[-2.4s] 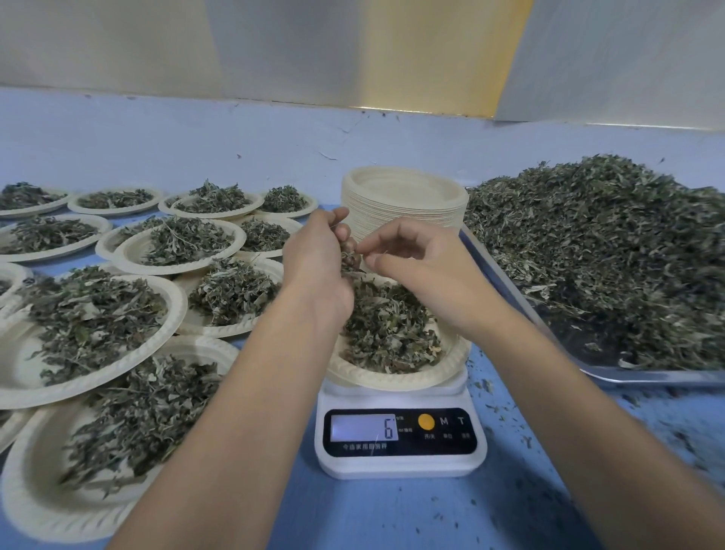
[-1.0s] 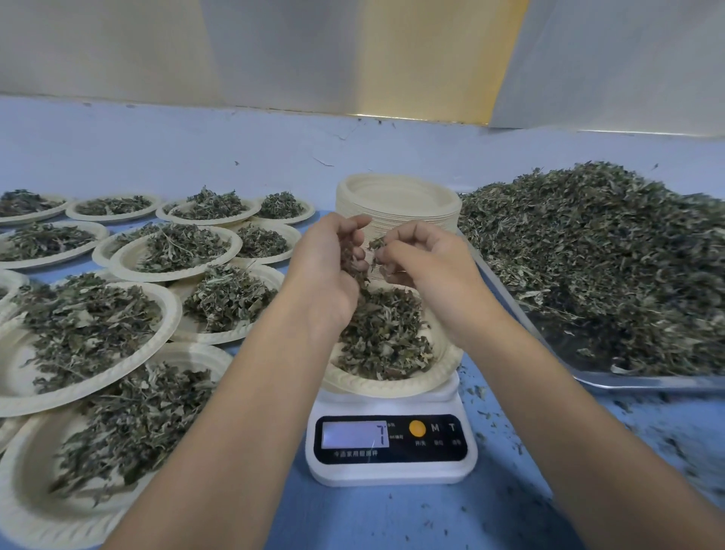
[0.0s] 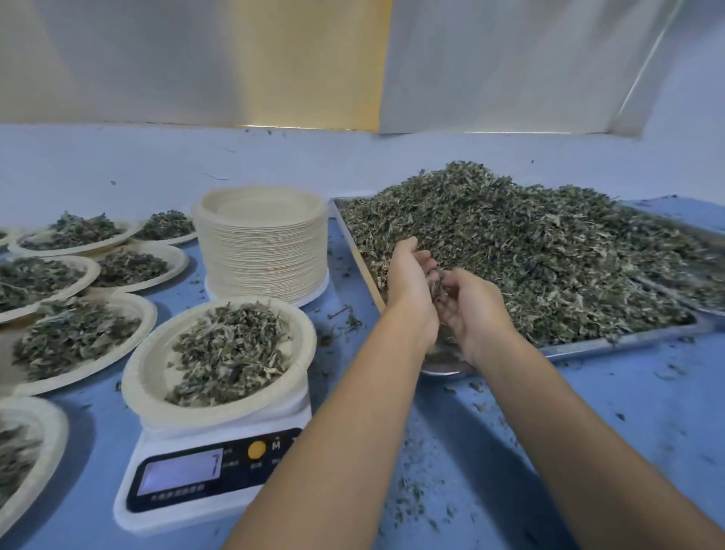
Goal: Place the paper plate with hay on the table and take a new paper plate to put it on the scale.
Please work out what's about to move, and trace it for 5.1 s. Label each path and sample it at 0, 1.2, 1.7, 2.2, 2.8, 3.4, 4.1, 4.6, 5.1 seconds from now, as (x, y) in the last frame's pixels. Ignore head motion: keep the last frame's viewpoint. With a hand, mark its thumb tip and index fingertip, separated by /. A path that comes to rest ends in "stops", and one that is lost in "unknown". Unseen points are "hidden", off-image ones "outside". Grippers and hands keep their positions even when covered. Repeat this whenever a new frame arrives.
paper plate with hay: (221, 359) (221, 359) (221, 359) (221, 359) (199, 344) (13, 278) outside outside outside
small bunch of hay: (437, 289) (421, 291) hidden hidden hidden hidden hidden hidden hidden
left hand: (419, 240)/(439, 255) (413, 248)/(412, 258) (256, 244)/(268, 224) (135, 289)/(154, 262) (146, 312)/(159, 289) outside outside outside outside
right hand: (440, 286)/(434, 277) (438, 278)/(422, 258) (324, 253)/(301, 237) (302, 289)/(282, 274) (276, 277)/(258, 265) (104, 247)/(100, 249) outside (43, 203)/(29, 204) (28, 204)/(8, 202)

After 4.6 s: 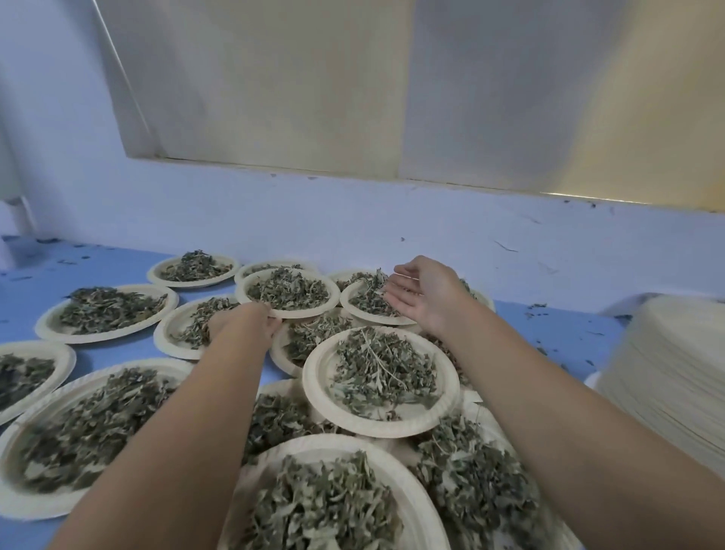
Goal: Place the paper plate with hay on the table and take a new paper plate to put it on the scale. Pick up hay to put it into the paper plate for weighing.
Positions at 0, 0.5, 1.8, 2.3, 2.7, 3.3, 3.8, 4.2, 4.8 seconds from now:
paper plate: (697, 338) (697, 338) (697, 338) outside outside outside outside outside outside
left hand: (263, 307)/(262, 306) (269, 303)/(268, 302) outside outside outside outside outside outside outside
right hand: (401, 271)/(394, 272) (409, 278)/(398, 275) outside outside outside outside outside outside outside

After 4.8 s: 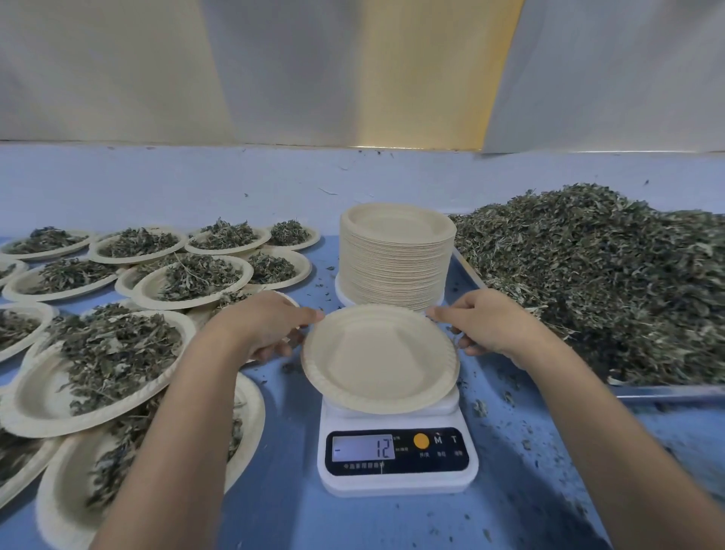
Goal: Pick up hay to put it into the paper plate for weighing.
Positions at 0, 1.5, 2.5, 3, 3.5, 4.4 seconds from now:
handful of hay: hidden hidden (518, 289) (503, 228) (369, 274) (370, 300)
left hand: (322, 313)/(306, 337) (506, 237)/(524, 244) (477, 238)/(493, 246) (421, 249)/(438, 249) (343, 227)/(370, 242) (331, 261)/(337, 244)
right hand: (424, 307)/(452, 326) (536, 280)/(532, 263) (518, 267)/(515, 274) (520, 183)/(498, 181) (356, 247)/(346, 251) (372, 292)/(359, 282)

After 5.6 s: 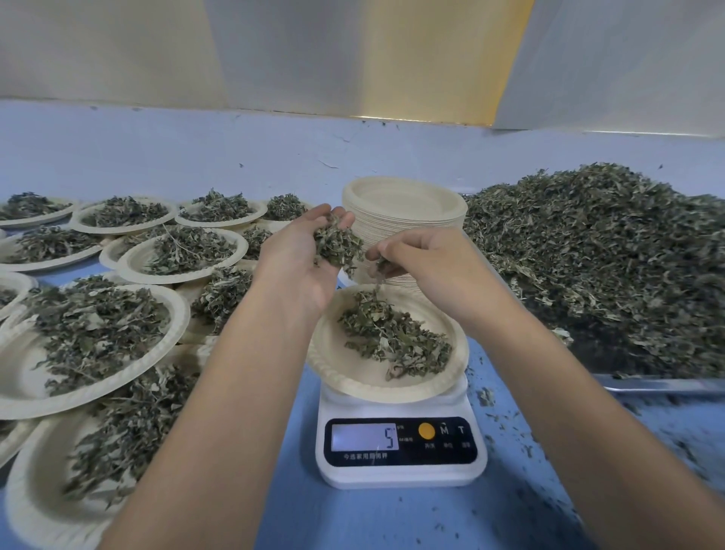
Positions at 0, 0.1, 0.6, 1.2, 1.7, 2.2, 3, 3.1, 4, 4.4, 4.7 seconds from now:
handful of hay: (338, 245) (337, 245) (350, 259) (368, 293) (405, 339) stops
left hand: (328, 221)/(334, 207) (328, 222)/(334, 208) (351, 231)/(365, 211) (376, 230)/(400, 214) (381, 223)/(405, 215) (381, 218)/(408, 218) (467, 209)/(491, 217) (490, 208)/(513, 216) (513, 203)/(538, 209) (503, 203)/(531, 206) (467, 207)/(494, 207)
right hand: (384, 246)/(366, 257) (384, 249)/(367, 260) (382, 241)/(369, 248) (363, 252)/(370, 247) (403, 257)/(391, 257) (399, 250)/(379, 259) (519, 255)/(530, 255) (512, 278)/(542, 258) (480, 259)/(472, 243) (491, 271)/(489, 262) (532, 232)/(518, 237)

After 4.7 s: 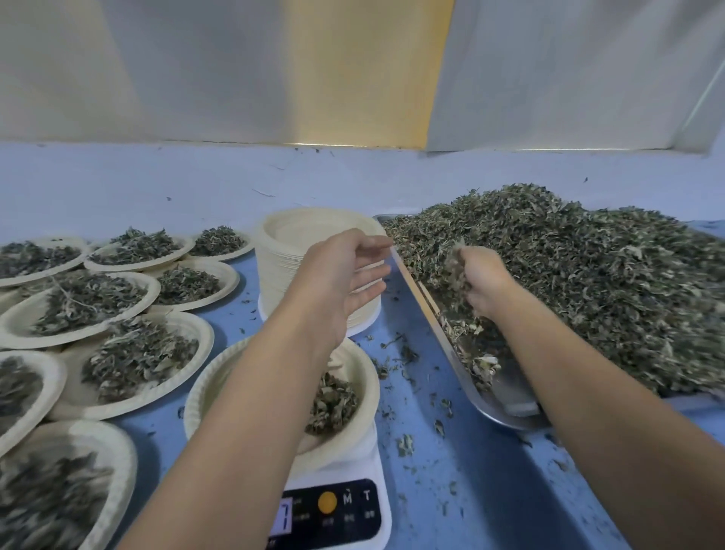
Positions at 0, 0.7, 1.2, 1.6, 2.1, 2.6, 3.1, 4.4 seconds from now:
handful of hay: (452, 279) (272, 296) (274, 292) (289, 291) (440, 271) (489, 328) (491, 333) hidden
left hand: (371, 243)/(395, 242) (252, 230)/(279, 242) (261, 258)/(276, 254) (267, 257)/(281, 258) (421, 252)/(431, 253) (482, 305)/(489, 304) (481, 292)/(476, 294) (272, 240)/(305, 239)
right hand: (458, 256)/(444, 262) (246, 259)/(230, 254) (265, 260)/(249, 255) (291, 262)/(262, 247) (449, 256)/(432, 230) (487, 307)/(467, 282) (497, 305)/(475, 274) (353, 277)/(332, 252)

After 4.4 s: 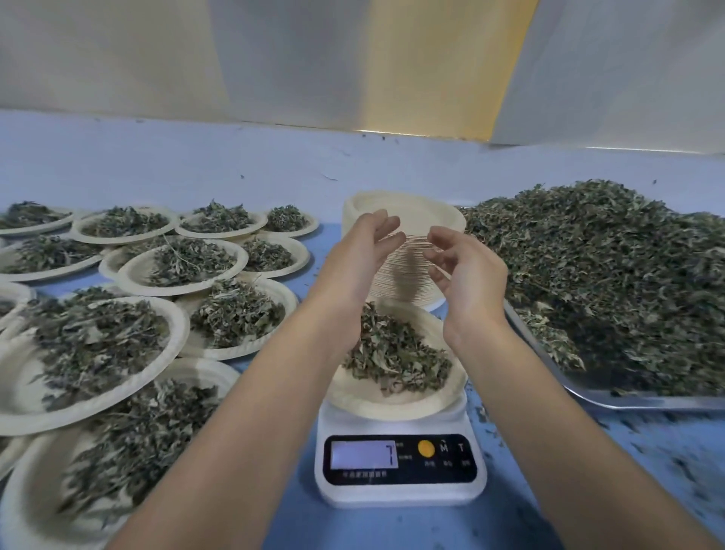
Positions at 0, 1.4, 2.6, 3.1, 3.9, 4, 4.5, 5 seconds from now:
paper plate: (392, 359) (380, 344) (83, 236) (41, 268) (48, 272) stops
handful of hay: (394, 352) (383, 336) (84, 230) (42, 263) (49, 267) stops
left hand: (385, 213)/(409, 215) (325, 302)/(327, 280) (23, 255)/(12, 252) (7, 290)/outside (110, 229)/(127, 214) (178, 217)/(192, 200) (328, 226)/(340, 214) (334, 247)/(348, 232)
right hand: (444, 255)/(429, 229) (434, 292)/(412, 271) (130, 230)/(136, 232) (152, 220)/(145, 226) (219, 216)/(198, 211) (238, 216)/(218, 209) (397, 210)/(389, 208) (391, 220)/(394, 231)

